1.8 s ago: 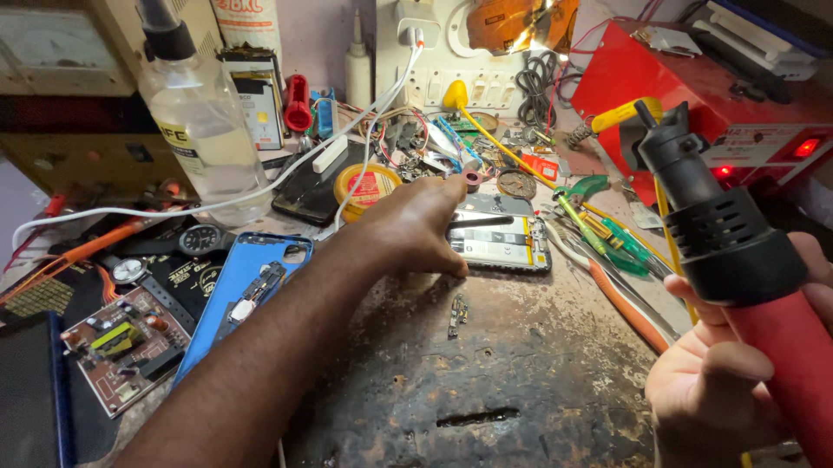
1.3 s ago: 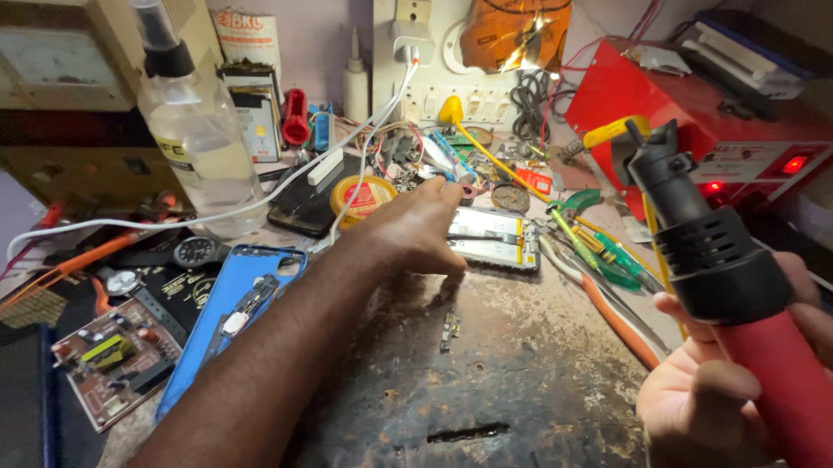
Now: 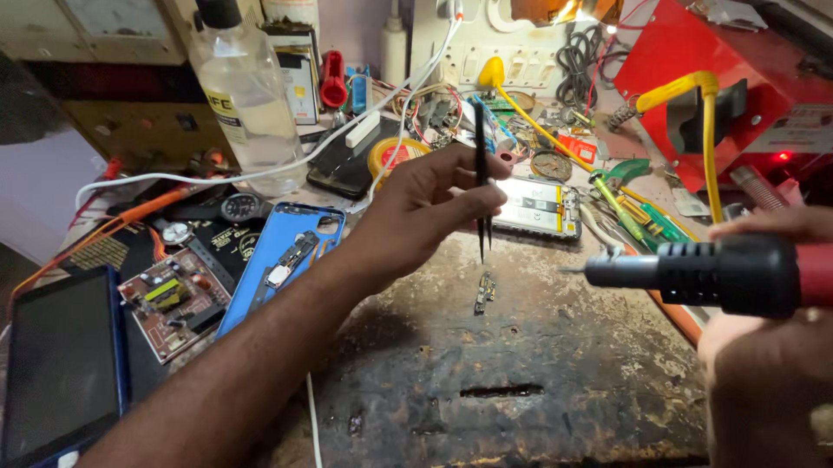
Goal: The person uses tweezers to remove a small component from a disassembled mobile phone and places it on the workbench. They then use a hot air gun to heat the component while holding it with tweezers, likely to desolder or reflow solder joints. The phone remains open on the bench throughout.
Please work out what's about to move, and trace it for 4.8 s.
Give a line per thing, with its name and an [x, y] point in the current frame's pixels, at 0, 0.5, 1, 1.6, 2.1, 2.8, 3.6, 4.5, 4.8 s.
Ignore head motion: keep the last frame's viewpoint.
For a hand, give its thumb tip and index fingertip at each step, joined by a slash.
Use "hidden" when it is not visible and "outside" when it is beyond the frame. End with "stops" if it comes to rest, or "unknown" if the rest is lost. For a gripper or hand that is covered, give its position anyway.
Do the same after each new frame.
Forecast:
red and black hot air gun: [768, 276] [604, 184] [601, 187] [588, 192] stops
black metal tweezers: [482, 179] [456, 189] [491, 236] [453, 169] [457, 187] [441, 192] [408, 249] [429, 260] [430, 262]
left hand: [493, 194]/[502, 179] [469, 203]/[464, 214] [486, 323]/[482, 248] [467, 171]/[477, 176] [483, 197]/[472, 183] [458, 222]/[456, 189] [395, 258]/[423, 232] [427, 269]/[428, 261] [426, 274]/[436, 256]
right hand: outside/[746, 255] [678, 134]/[634, 141] [650, 154]/[611, 185] [647, 174]/[597, 200] [632, 172]/[597, 186] [642, 174]/[610, 186] [641, 185]/[600, 196] [639, 190]/[595, 205] [638, 178]/[601, 188]

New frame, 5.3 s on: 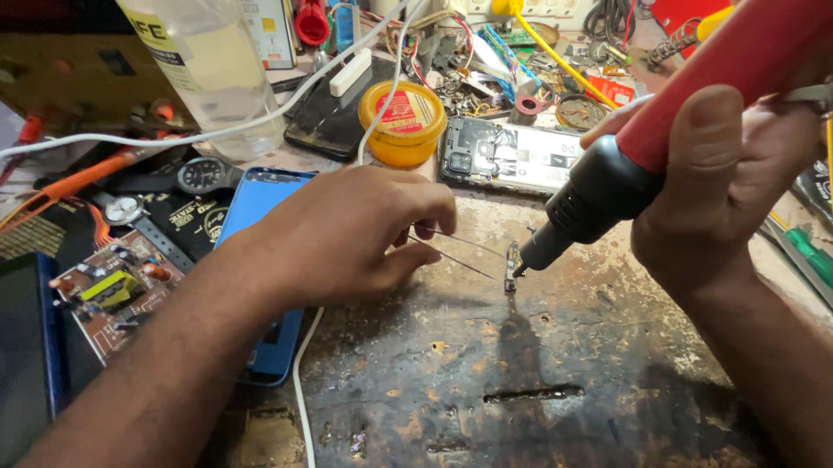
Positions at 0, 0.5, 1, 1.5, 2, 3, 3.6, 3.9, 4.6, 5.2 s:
red and black hot air gun: [627, 164] [628, 164] [634, 163] [635, 163] [646, 160] hidden hidden hidden hidden hidden
left hand: [430, 259]/[449, 230] [429, 264]/[448, 235] [439, 261]/[457, 249] [437, 270]/[447, 260] [439, 268]/[448, 255] [428, 261]/[453, 245] [424, 252]/[447, 240] [440, 254]/[454, 242] [437, 247]/[445, 237] [442, 249]/[440, 241]
right hand: [702, 125]/[715, 78] [709, 131]/[663, 125] [721, 137]/[649, 151] [723, 141]/[645, 160] [745, 163]/[640, 172] unknown

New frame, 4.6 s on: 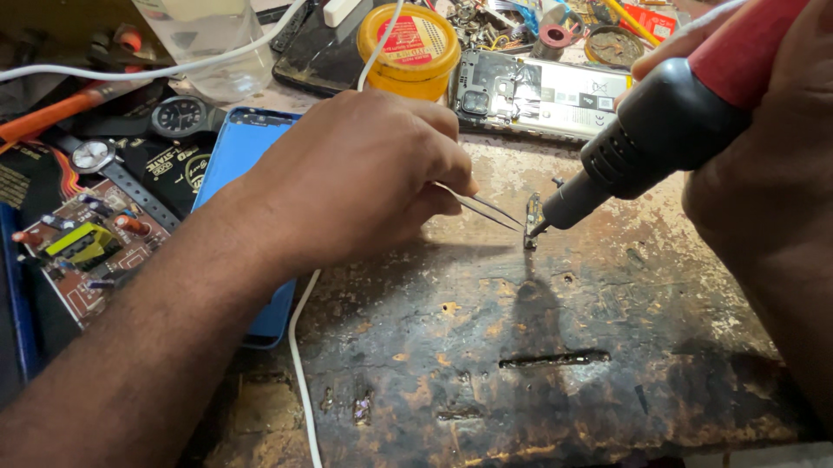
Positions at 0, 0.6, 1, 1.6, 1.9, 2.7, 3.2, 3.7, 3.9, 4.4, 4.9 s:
red and black hot air gun: hidden hidden hidden hidden hidden hidden hidden hidden [718, 85] [703, 109] [683, 113]

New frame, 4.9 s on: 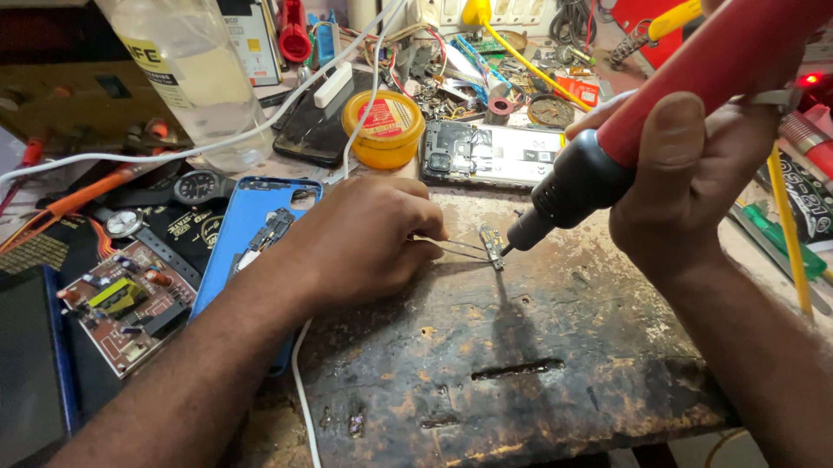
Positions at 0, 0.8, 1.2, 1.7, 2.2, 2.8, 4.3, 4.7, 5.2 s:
red and black hot air gun: [607, 159] [609, 152] [603, 152] [602, 155] [604, 154] [603, 149] [590, 160] stops
black metal tweezers: [432, 242] [418, 224] [438, 222] [431, 236] [435, 236] [433, 241] [426, 245] [425, 245] [417, 249]
left hand: [425, 251]/[431, 244] [413, 233]/[414, 227] [428, 226]/[433, 223] [430, 249]/[426, 234] [440, 246]/[432, 234] [429, 252]/[423, 240] [419, 262]/[418, 242] stops
right hand: [666, 131]/[721, 52] [671, 115]/[682, 69] [666, 111]/[690, 66] [666, 121]/[708, 59] [661, 117]/[707, 56] [660, 107]/[690, 60] [646, 125]/[719, 37] [644, 125]/[698, 39] [648, 125]/[712, 38]

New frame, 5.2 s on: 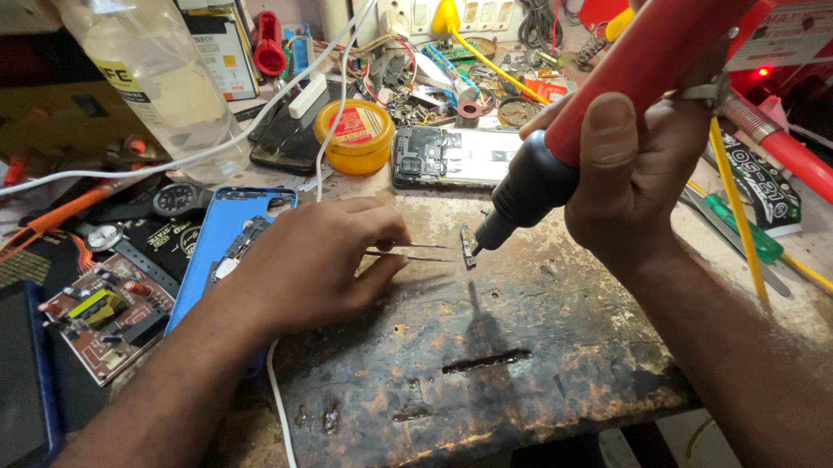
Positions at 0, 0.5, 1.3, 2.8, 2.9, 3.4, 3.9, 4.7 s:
black metal tweezers: [396, 251] [397, 251] [408, 248] stops
right hand: [603, 120]/[659, 36] [602, 126]/[639, 49] [594, 119]/[623, 47] [586, 118]/[595, 79] [585, 115]/[584, 86] [586, 114]/[600, 74] [593, 117]/[598, 81] [596, 116]/[602, 92]

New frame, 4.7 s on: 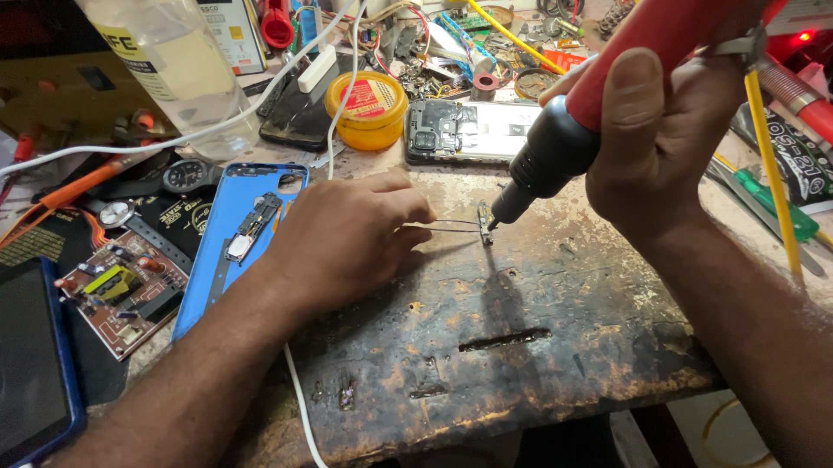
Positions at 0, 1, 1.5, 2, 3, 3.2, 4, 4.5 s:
right hand: [625, 84]/[630, 59] [632, 77]/[642, 52] [631, 79]/[634, 58] [630, 80]/[638, 54] [623, 92]/[631, 56] [617, 89]/[625, 55] [623, 86]/[624, 58] [616, 85]/[647, 8]

